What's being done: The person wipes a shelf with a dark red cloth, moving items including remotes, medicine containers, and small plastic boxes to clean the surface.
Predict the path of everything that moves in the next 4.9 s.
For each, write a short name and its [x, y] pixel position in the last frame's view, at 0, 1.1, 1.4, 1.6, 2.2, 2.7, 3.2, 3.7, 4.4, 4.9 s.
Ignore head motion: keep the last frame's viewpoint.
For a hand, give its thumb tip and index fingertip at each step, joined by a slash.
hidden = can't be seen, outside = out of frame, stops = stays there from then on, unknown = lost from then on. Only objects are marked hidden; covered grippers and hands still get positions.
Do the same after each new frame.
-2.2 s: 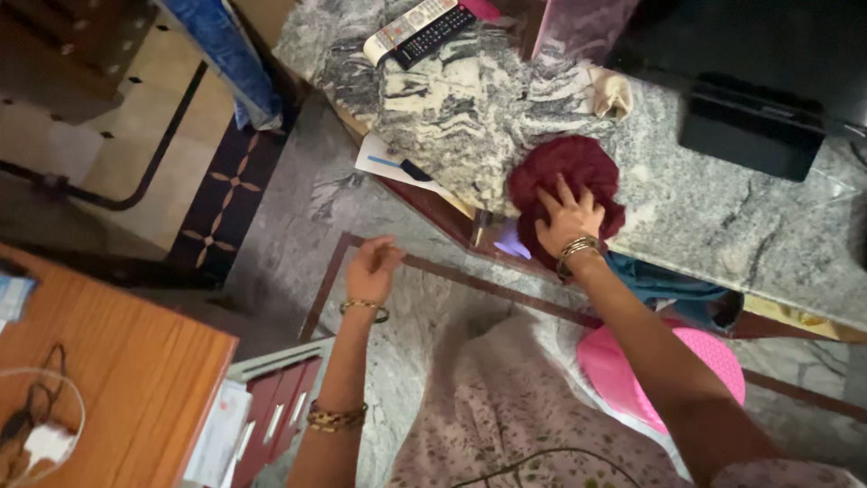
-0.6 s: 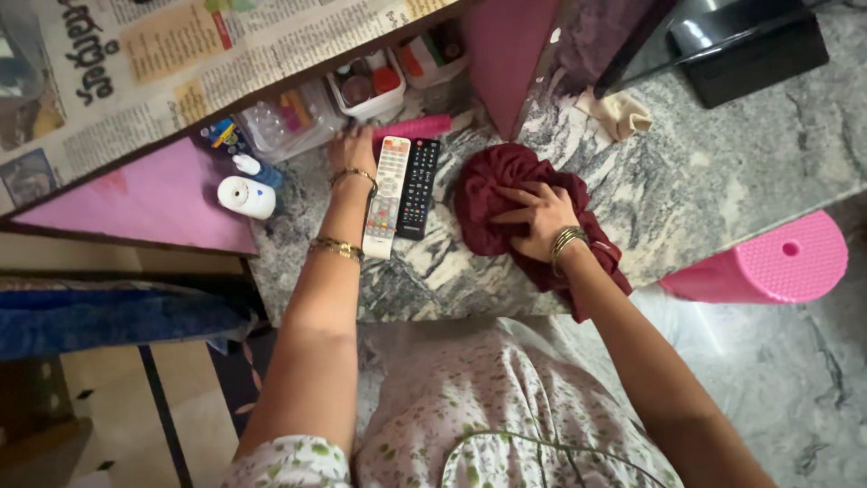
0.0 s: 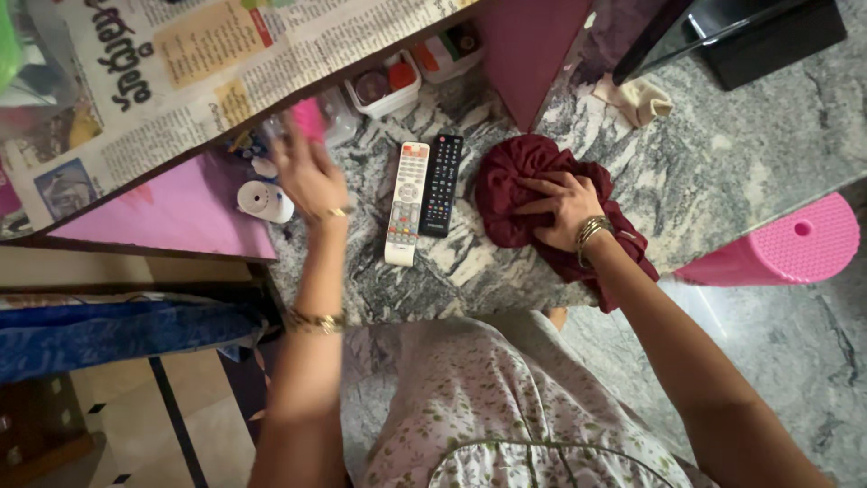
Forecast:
dark red cloth: [549, 203] [548, 205] [548, 204] [550, 205] [548, 205] [568, 225] [568, 225] [568, 225] [568, 225] [545, 212]
white remote: [406, 202] [315, 255] [305, 263] stops
black remote: [442, 184] [341, 230] [333, 238] stops
pink comb: [309, 122] [288, 145] stops
white basket of small bottles: [382, 84] [382, 84] [382, 84] [380, 87] [392, 144] [598, 211] [790, 172] [776, 168] stops
clear tray of tubes and jars: [447, 52] [447, 52] [447, 52] [447, 52] [447, 52] [447, 52] [447, 52] [447, 52] [436, 75] [397, 186]
left hand: [316, 147]/[290, 118] [368, 236]/[349, 205] [393, 144]/[393, 150] [370, 93]/[379, 112] [387, 188]/[389, 184] [556, 273]/[550, 273] [698, 214]/[687, 209] [444, 130]/[442, 139] [421, 97]/[415, 105] [397, 242]/[396, 246]
right hand: [540, 234]/[520, 214] [538, 232]/[518, 213] [537, 231]/[516, 213] [540, 233]/[520, 213] [539, 242]/[522, 219] [640, 241]/[631, 233] [803, 215]/[790, 218] [747, 231]/[746, 225] [634, 270]/[636, 253] [533, 250]/[510, 193]

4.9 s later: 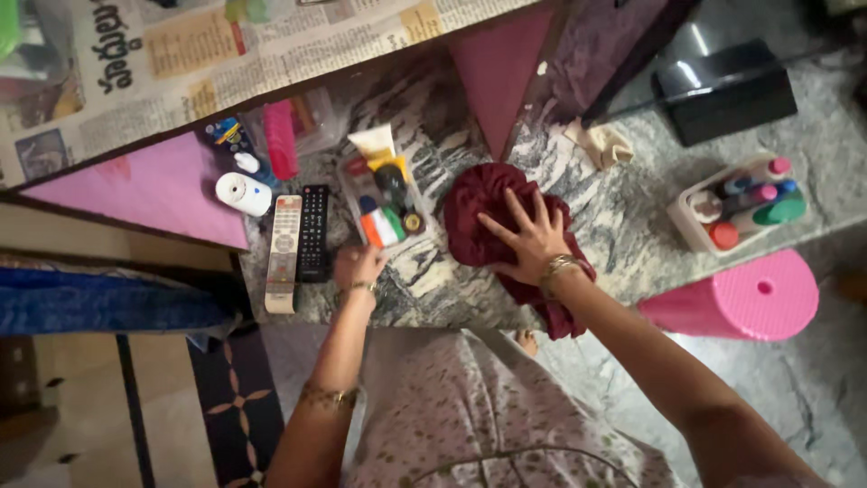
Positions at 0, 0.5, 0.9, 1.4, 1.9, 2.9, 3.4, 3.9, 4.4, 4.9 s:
dark red cloth: [512, 233] [472, 200] [467, 144] [461, 193] [468, 176] [522, 227] [581, 230] [578, 223] stops
white basket of small bottles: [738, 203] [738, 203] [738, 203] [738, 203] [738, 203] [738, 203] [738, 203] [738, 203] [761, 221] [640, 242]
clear tray of tubes and jars: [381, 194] [375, 236] [375, 235] [368, 236] [375, 221] [399, 228] stops
left hand: [377, 246]/[376, 250] [359, 289]/[364, 290] [362, 304]/[366, 297] [370, 303]/[364, 297] [369, 283]/[371, 283] [375, 304]/[377, 303] [455, 318]/[452, 316] [556, 285]/[548, 278] [532, 283]/[525, 277] [476, 286]/[470, 281]
right hand: [496, 267]/[479, 212] [413, 125]/[420, 77] [378, 82]/[385, 46] [369, 116]/[367, 94] [434, 166]/[442, 132] [496, 240]/[477, 212] [545, 225]/[541, 190] [734, 257]/[721, 262] [742, 253]/[734, 257] [663, 284]/[657, 277]

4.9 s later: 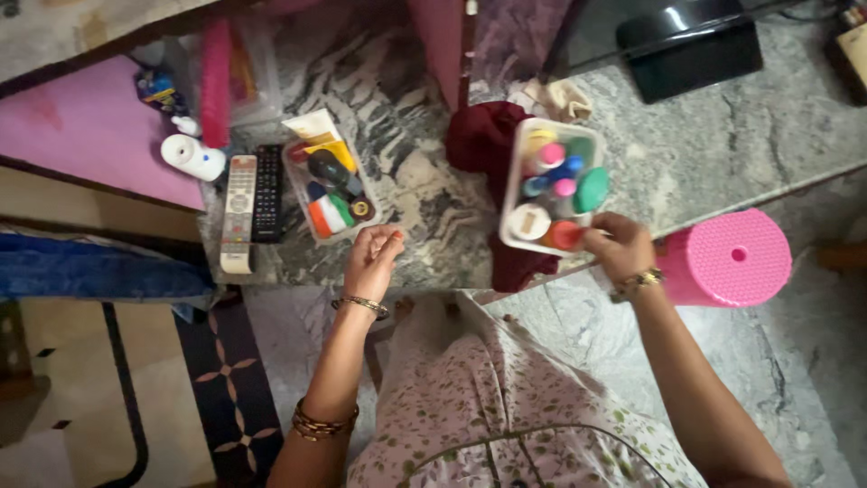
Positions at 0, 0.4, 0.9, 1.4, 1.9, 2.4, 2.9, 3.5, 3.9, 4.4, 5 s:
dark red cloth: [490, 156] [490, 156] [490, 156] [490, 156] [493, 176] [465, 165] [439, 149] [440, 151] [419, 150] [460, 171] [487, 184]
white basket of small bottles: [554, 187] [407, 137] [373, 95] [378, 52] [369, 35] stops
clear tray of tubes and jars: [329, 183] [329, 183] [315, 186] [310, 188] [299, 182] [294, 194] [275, 197] [240, 202] [223, 204] [246, 167] [295, 69]
left hand: [398, 237]/[394, 233] [311, 241]/[311, 237] [308, 243]/[302, 246] [306, 238]/[306, 241] [300, 232]/[301, 227] [303, 247]/[303, 247] [300, 255]/[297, 256] [289, 272]/[286, 270] [291, 281]/[280, 273] [296, 242]/[292, 240] [318, 111]/[317, 119]
right hand: [587, 235]/[585, 229] [443, 166]/[454, 163] [404, 143]/[403, 160] [386, 56]/[382, 55] [435, 158]/[431, 129] [343, 107]/[342, 94] [296, 130]/[292, 100] [274, 78]/[275, 54] [311, 170]/[300, 136] [386, 192]/[386, 141] [430, 204]/[429, 154]

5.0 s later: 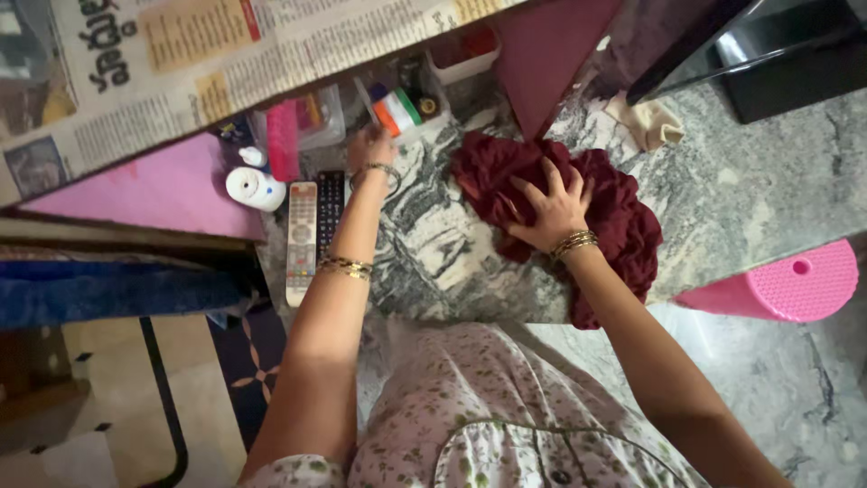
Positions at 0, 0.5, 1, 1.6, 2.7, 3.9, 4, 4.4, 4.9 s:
dark red cloth: [569, 210] [578, 213] [576, 211] [573, 208] [569, 209] [514, 208] [530, 209] [522, 205] [536, 217]
white remote: [301, 241] [301, 241] [301, 241] [301, 241] [301, 241] [277, 241] [274, 239] [251, 236] [245, 226]
black remote: [331, 210] [331, 210] [331, 210] [331, 210] [331, 210] [315, 259] [314, 264] [279, 259] [266, 246]
pink comb: [282, 138] [282, 138] [282, 138] [333, 137] [433, 133] [356, 116] stops
clear tray of tubes and jars: [402, 103] [383, 78] [383, 78] [383, 78] [383, 78] hidden hidden hidden hidden
clear lidded plastic box: [305, 119] [305, 119] [310, 122] [329, 127] [406, 132] [374, 121] stops
left hand: [386, 128]/[383, 136] [373, 132]/[367, 126] [344, 135]/[346, 135] [406, 148]/[412, 147] [431, 148]/[375, 181] [340, 272]/[310, 236] [336, 273]/[308, 239] [317, 282]/[296, 246] [209, 142]/[194, 125]
right hand: [512, 232]/[513, 180] [513, 229]/[516, 178] [511, 226]/[521, 177] [520, 231]/[531, 186] [522, 235]/[531, 187] [274, 98]/[279, 74] [280, 124]/[284, 102] [300, 110]/[309, 95] [298, 149]/[305, 130]

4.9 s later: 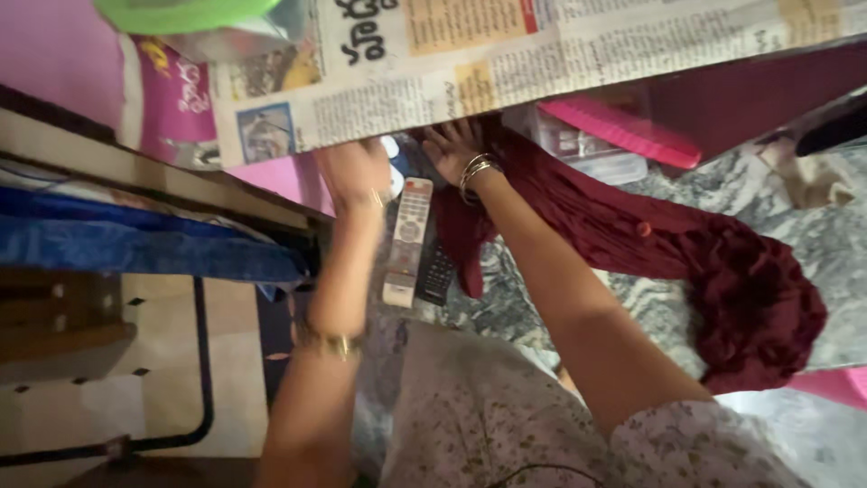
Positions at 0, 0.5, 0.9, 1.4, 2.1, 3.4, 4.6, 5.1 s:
dark red cloth: [657, 251] [663, 248] [664, 244] [647, 231] [653, 244] [669, 252] [670, 247] [665, 238]
left hand: [372, 132]/[360, 112] [378, 77]/[363, 63] [380, 81]/[362, 62] [399, 94]/[376, 65] [394, 95]/[363, 61] [399, 90]/[355, 50] [408, 96]/[358, 51] [420, 131]/[377, 78]
right hand: [425, 145]/[430, 125] [427, 156]/[440, 118] [426, 130]/[439, 100] [416, 108]/[430, 83] [429, 100]/[440, 76] [438, 152]/[444, 123] [438, 149]/[443, 118] [444, 146]/[443, 119]

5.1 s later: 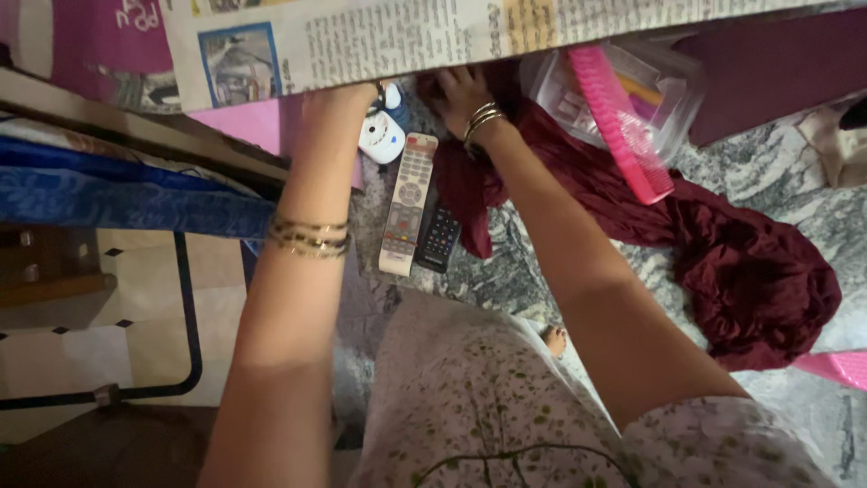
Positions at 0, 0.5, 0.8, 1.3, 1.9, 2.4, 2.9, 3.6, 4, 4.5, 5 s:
dark red cloth: [671, 224] [677, 233] [678, 240] [666, 228] [666, 230] [661, 220] [667, 220] [684, 251] [729, 269] [798, 260] [800, 263]
black remote: [439, 235] [439, 235] [439, 235] [439, 235] [439, 235] [439, 235] [433, 243] [441, 304] [518, 257] [545, 182] [542, 217]
white bottle with blue dot: [381, 137] [368, 126] [372, 131] [370, 128] [374, 123] [361, 149] stops
small blue bottle with white cap: [394, 102] [395, 118] [397, 121] [401, 126] [392, 110] [382, 111] stops
left hand: [406, 80]/[357, 9] [404, 132]/[378, 81] [398, 134]/[387, 98] [392, 137]/[378, 95] [393, 123]/[387, 89] [409, 157]/[404, 133] [468, 273]/[440, 229] [462, 331]/[433, 300] [521, 285]/[507, 248] [545, 185]/[540, 167] [516, 134]/[511, 133]
right hand: [435, 102]/[436, 69] [432, 108]/[405, 102] [388, 99]/[388, 90] [416, 139]/[395, 113] [465, 125]/[455, 83] [463, 152]/[445, 112] [457, 132]/[439, 97] [486, 225]/[466, 191] [607, 250]/[587, 208] [706, 215]/[717, 171] [707, 217]/[719, 169]

